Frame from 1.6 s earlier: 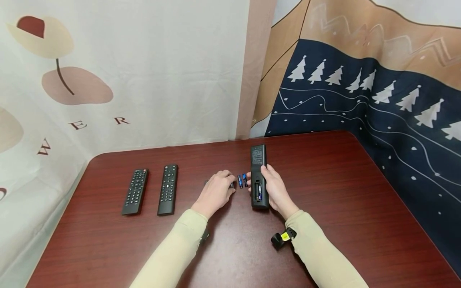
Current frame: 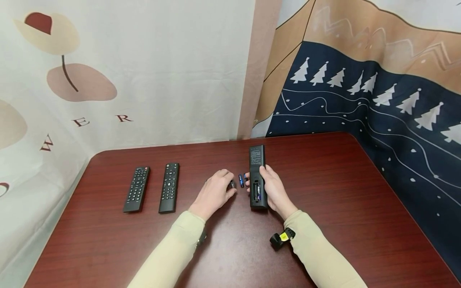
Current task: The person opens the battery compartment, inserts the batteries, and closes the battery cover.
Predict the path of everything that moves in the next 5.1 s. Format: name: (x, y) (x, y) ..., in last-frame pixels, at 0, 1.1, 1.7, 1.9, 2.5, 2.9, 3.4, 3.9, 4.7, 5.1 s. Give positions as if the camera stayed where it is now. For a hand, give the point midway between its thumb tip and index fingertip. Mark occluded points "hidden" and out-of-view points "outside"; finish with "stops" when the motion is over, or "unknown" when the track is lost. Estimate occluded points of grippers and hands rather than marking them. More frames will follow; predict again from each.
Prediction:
blue and black battery: (233, 184) (239, 183) (244, 183) (248, 184) (251, 187) (251, 188) (253, 189) (254, 190) stops
left hand: (228, 186) (236, 185) (242, 185) (243, 186) (246, 188) (247, 188) (248, 190) (249, 190) stops

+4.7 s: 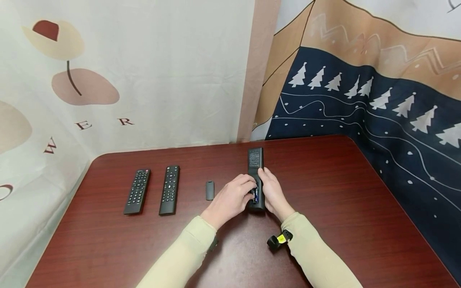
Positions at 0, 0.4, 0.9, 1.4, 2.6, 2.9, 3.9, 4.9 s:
left hand: (249, 192) (251, 194) (254, 199) (254, 198) (256, 198) (255, 197) (249, 196) (229, 190)

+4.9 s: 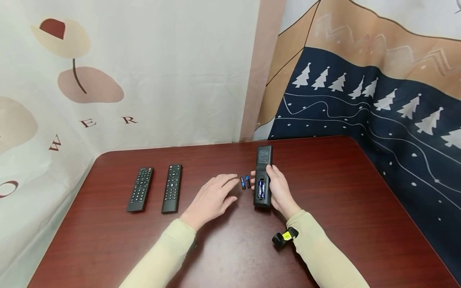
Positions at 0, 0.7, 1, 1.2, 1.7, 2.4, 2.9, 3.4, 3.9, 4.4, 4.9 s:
black battery cover: (213, 190) (213, 190) (213, 190) (213, 190) (214, 190) (214, 190) (216, 189) (224, 188) (232, 186) (237, 187) (243, 187)
left hand: (231, 189) (220, 188) (216, 188) (215, 188) (211, 189) (211, 189) (215, 187) (223, 185) (230, 185) (235, 186) (242, 186)

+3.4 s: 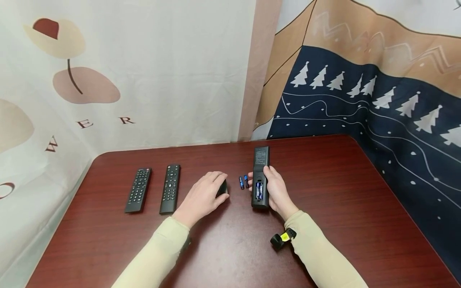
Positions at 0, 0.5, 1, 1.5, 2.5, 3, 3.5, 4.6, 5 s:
black battery cover: (222, 188) (230, 187) (235, 187) (241, 188) (249, 190) (252, 191) stops
left hand: (221, 185) (228, 185) (234, 186) (240, 186) (247, 190) (249, 191) (249, 191) (248, 192) (249, 196)

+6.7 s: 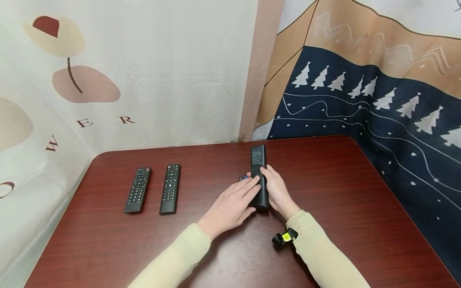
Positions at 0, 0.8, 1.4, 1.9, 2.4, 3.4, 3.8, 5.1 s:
long black remote with white buttons: (259, 178) (264, 176) (270, 175) (276, 174) (281, 174) (290, 175) (294, 176) (301, 180)
black battery cover: (259, 190) (263, 189) (269, 188) (275, 187) hidden hidden hidden hidden
left hand: (250, 198) (239, 196) (225, 194) (210, 189) (195, 185) (165, 184) (155, 182) (136, 183)
right hand: (252, 166) (258, 165) (264, 164) (268, 163) (271, 164) (281, 166) (285, 166) (294, 170)

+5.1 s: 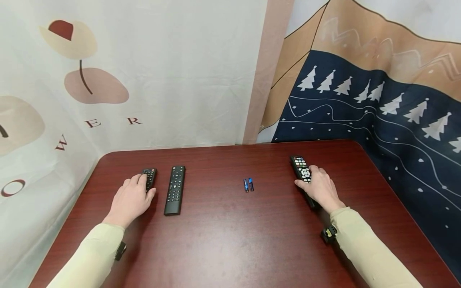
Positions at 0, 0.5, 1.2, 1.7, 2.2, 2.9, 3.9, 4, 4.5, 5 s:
short black remote with grey buttons: (143, 191) (143, 191) (143, 191) (145, 189) (153, 183) (163, 180) (187, 177) (190, 177) (203, 177) (211, 179)
left hand: (141, 183) (141, 183) (139, 184) (140, 180) (147, 174) (158, 169) (184, 163) (186, 162) (197, 163) (204, 165)
right hand: (298, 173) (300, 176) (301, 177) (301, 175) (297, 171) (284, 173) (263, 177) (261, 178) (256, 178) (249, 181)

